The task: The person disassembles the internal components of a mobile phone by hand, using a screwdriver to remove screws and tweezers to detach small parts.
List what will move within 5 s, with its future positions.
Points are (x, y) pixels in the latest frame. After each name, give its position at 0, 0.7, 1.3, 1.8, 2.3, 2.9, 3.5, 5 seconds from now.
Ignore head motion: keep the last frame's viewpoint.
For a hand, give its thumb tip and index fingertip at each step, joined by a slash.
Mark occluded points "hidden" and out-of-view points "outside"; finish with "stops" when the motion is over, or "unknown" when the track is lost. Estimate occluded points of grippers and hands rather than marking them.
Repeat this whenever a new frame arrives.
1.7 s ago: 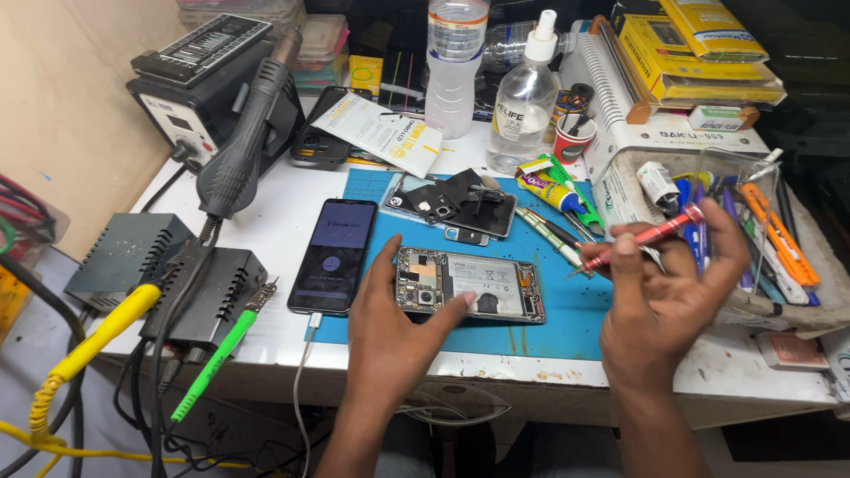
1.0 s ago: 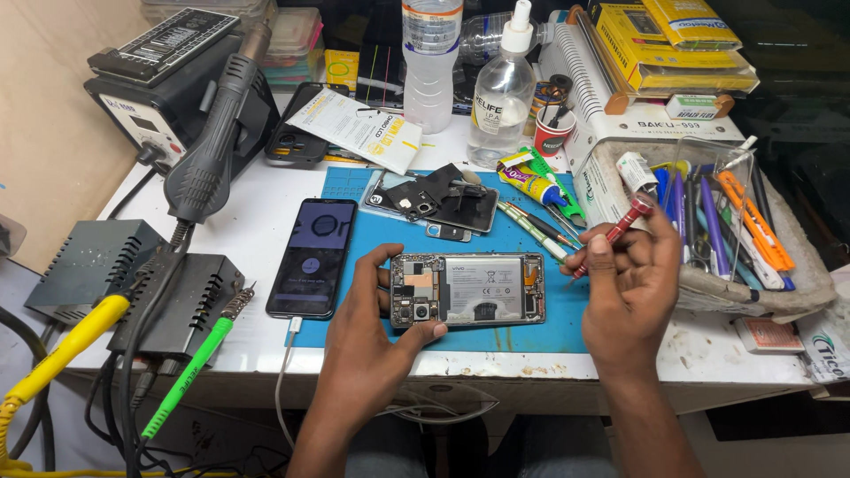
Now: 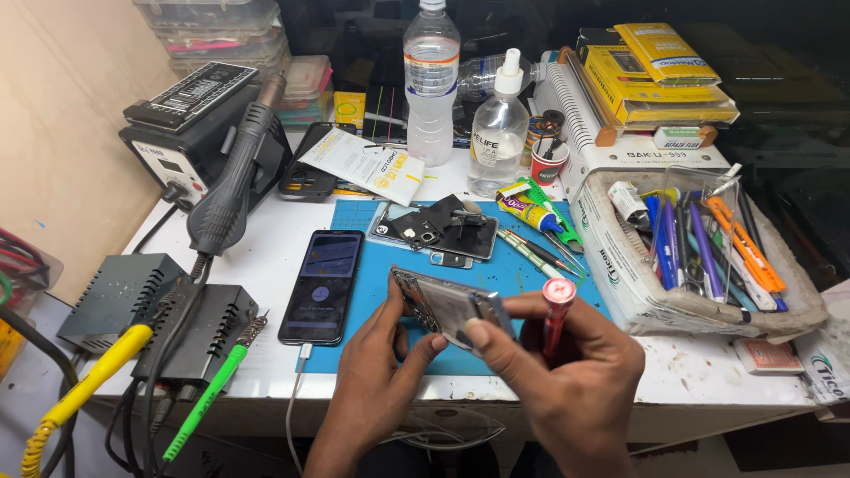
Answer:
opened phone chassis with silver battery: (449, 308) (471, 302) (467, 317) (460, 301) (452, 276) (468, 246) (463, 268) (466, 268)
red precision screwdriver: (554, 323) (601, 309) (576, 313) (538, 335) (506, 234) (513, 204) (508, 227) (519, 227)
phone motherboard with copper shield: (414, 297) (414, 296) (411, 302) (433, 258) (438, 227) (463, 193) (455, 214) (464, 214)
left hand: (446, 335)/(392, 271) (445, 330)/(380, 268) (427, 342)/(390, 273) (448, 299)/(452, 278) (459, 271)/(448, 238) (470, 228)/(466, 205) (466, 226)/(458, 221) (461, 228)/(465, 218)
right hand: (482, 327)/(502, 313) (535, 290)/(553, 291) (533, 322)/(539, 316) (492, 351)/(501, 352) (479, 257)/(481, 244) (490, 216)/(492, 205) (481, 238)/(485, 226) (485, 245)/(486, 228)

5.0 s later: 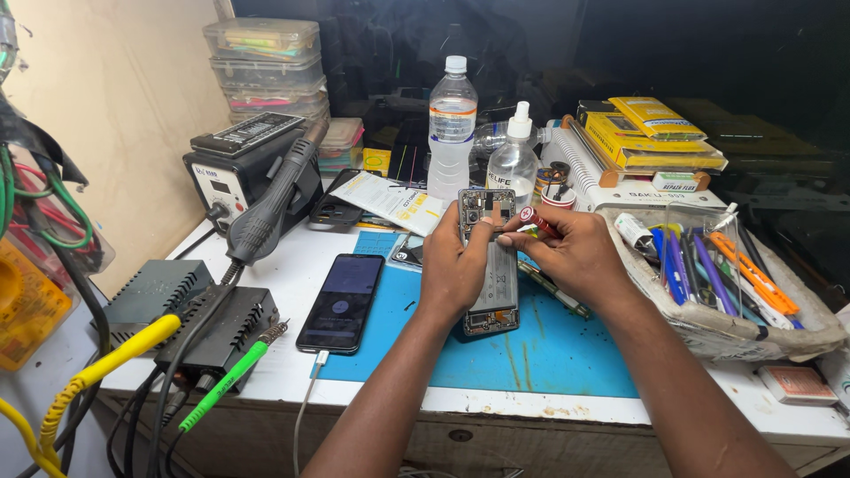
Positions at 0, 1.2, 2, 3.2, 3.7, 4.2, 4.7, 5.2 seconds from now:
red precision screwdriver: (541, 224) (532, 234) (538, 225) (585, 196) (566, 206) (605, 179) (604, 183) (565, 202)
phone motherboard with copper shield: (487, 210) (495, 208) (499, 208) (508, 217) (508, 219) (512, 209) (493, 213) (495, 212)
left hand: (485, 217)/(489, 213) (478, 204)/(497, 211) (478, 203)/(497, 211) (520, 236)/(514, 220) (519, 243)/(513, 220) (493, 206)/(518, 224) (509, 224)/(506, 228) (513, 232)/(509, 225)
right hand: (508, 241)/(508, 228) (501, 240)/(500, 226) (500, 239)/(502, 235) (558, 189)/(554, 191) (539, 204)/(538, 202) (588, 170)/(566, 189) (607, 164)/(583, 185) (525, 211)/(529, 207)

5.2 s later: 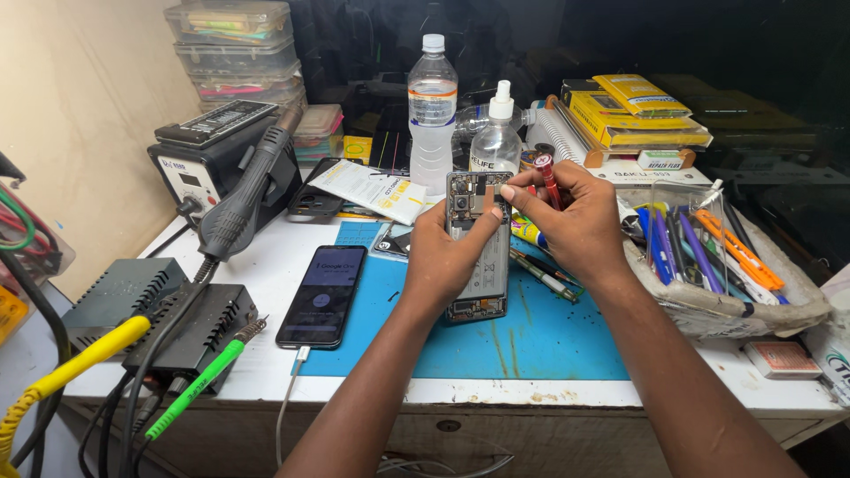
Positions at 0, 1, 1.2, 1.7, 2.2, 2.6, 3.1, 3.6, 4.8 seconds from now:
opened phone chassis with silver battery: (478, 248) (479, 216) (481, 218) (480, 215) (475, 211) (472, 243) (470, 244) (475, 242) (473, 213)
red precision screwdriver: (550, 183) (559, 185) (564, 175) (565, 181) (551, 174) (536, 193) (531, 202) (523, 198) (508, 222)
phone motherboard with copper shield: (478, 195) (481, 194) (484, 197) (485, 198) (480, 191) (464, 189) (460, 188) (470, 192) (474, 188)
left hand: (497, 216)/(493, 209) (492, 203)/(484, 203) (496, 205)/(484, 209) (495, 206)/(485, 206) (488, 203)/(480, 201) (470, 197)/(468, 196) (466, 195)/(469, 189) (475, 201)/(471, 198) (481, 205)/(469, 196)
right hand: (509, 193)/(514, 189) (510, 185)/(512, 174) (511, 185)/(512, 177) (511, 187)/(515, 177) (510, 187)/(523, 178) (491, 206)/(496, 195) (491, 208)/(489, 196) (489, 208)/(496, 206) (492, 208)/(498, 192)

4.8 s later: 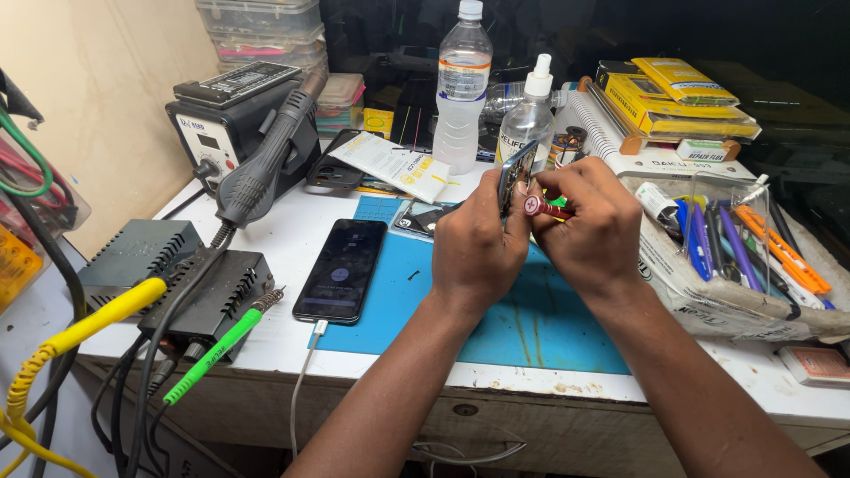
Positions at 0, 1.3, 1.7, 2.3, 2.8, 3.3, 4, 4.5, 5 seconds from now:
opened phone chassis with silver battery: (513, 197) (524, 218) (524, 219) (523, 219) (521, 218) (519, 225) (514, 236) stops
red precision screwdriver: (549, 208) (570, 176) (570, 176) (568, 174) (567, 176) (568, 178) (614, 183) (620, 150) (615, 149)
phone motherboard with copper shield: (517, 170) (520, 164) (520, 165) (520, 165) (517, 163) (517, 168) (520, 177) (519, 181) (528, 184)
left hand: (524, 188)/(511, 178) (520, 200)/(418, 176) (523, 201)/(416, 175) (503, 185)/(418, 171) (499, 183)/(415, 177) (488, 168)/(480, 190) (468, 159)/(551, 193) (471, 161)/(545, 202) (478, 164)/(549, 211)
right hand: (532, 192)/(541, 176) (540, 174)/(531, 187) (540, 174)/(534, 190) (541, 173)/(531, 187) (539, 173)/(529, 185) (539, 176)/(528, 194) (633, 139)/(597, 159) (597, 146)/(599, 147) (596, 146)/(600, 144)

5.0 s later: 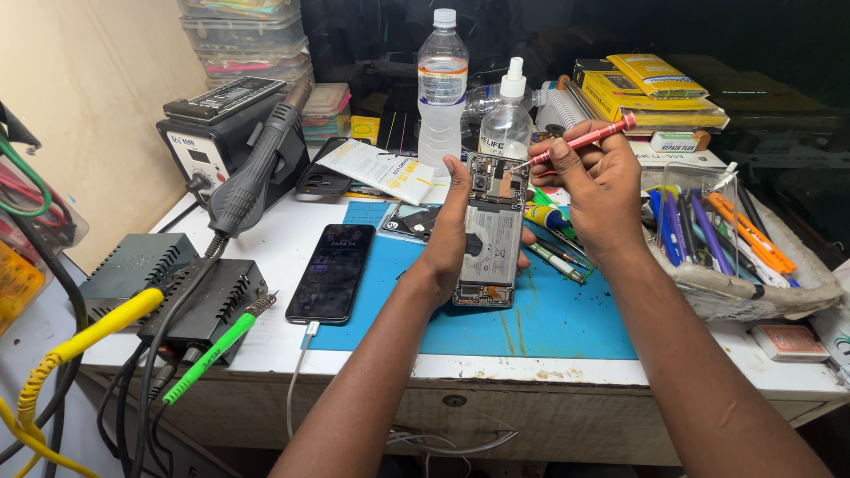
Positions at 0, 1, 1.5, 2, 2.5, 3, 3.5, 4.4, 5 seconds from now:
opened phone chassis with silver battery: (491, 234) (494, 238) (492, 235) (480, 231) (475, 226) (471, 223) (475, 223) (480, 243) (442, 211)
red precision screwdriver: (578, 142) (585, 138) (552, 165) (550, 166) (554, 172) (552, 180) (549, 177) (588, 157) (533, 199)
phone motherboard with copper shield: (498, 179) (507, 182) (500, 181) (519, 159) (525, 156) (522, 155) (530, 149) (541, 136) (487, 173)
left hand: (449, 163)/(522, 205) (475, 163)/(527, 201) (470, 162)/(524, 196) (449, 159)/(509, 194) (475, 173)/(504, 196) (474, 175)/(494, 188) (496, 192)/(497, 193) (490, 181)/(504, 211) (472, 181)/(463, 166)
right hand: (559, 140)/(564, 139) (575, 132)/(571, 134) (516, 186)/(521, 177) (519, 177)/(520, 166) (519, 177)/(521, 168) (516, 175)/(524, 176) (520, 172)/(530, 177) (548, 149)/(561, 150) (508, 194)/(512, 162)

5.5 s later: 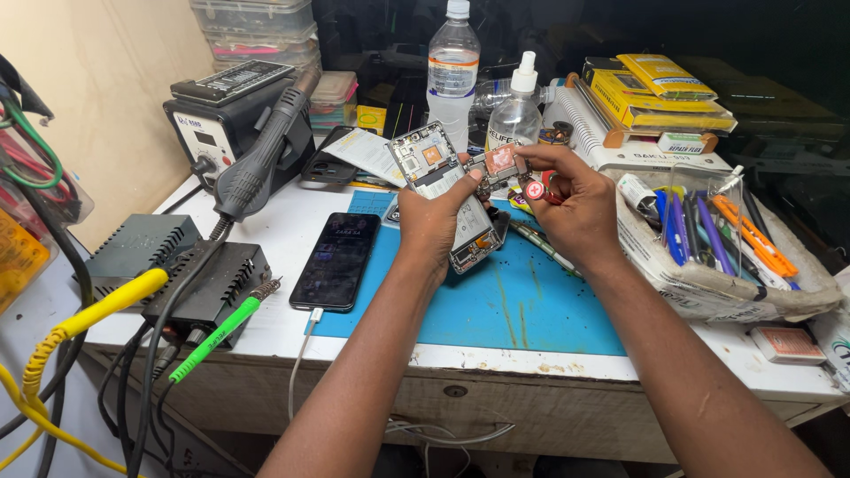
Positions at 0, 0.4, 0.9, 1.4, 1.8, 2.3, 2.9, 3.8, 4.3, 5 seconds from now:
opened phone chassis with silver battery: (449, 199) (448, 200) (458, 205) (468, 208) (486, 218) (484, 204) stops
red precision screwdriver: (546, 193) (542, 192) (606, 154) (596, 158) (605, 179) (601, 284) (594, 266) (597, 113) (574, 126) (560, 135)
phone motherboard with copper shield: (497, 167) (496, 168) (545, 126) (530, 146) (540, 143) (520, 209) (517, 196) (514, 108) (498, 132) (492, 149)
left hand: (481, 175)/(468, 159) (481, 177)/(469, 164) (432, 140)/(482, 166) (419, 142)/(496, 170) (423, 147)/(522, 176) (422, 144)/(514, 156) (421, 142)/(515, 158) (434, 123)/(524, 160) (441, 123)/(522, 147) (442, 125)/(519, 147)
right hand: (528, 187)/(524, 149) (528, 192)/(517, 159) (565, 138)/(569, 131) (554, 142)/(542, 161) (560, 147)/(569, 136) (566, 242)/(552, 205) (561, 200)/(558, 184) (542, 105)/(549, 92) (528, 124)/(530, 116) (519, 139)/(520, 133)

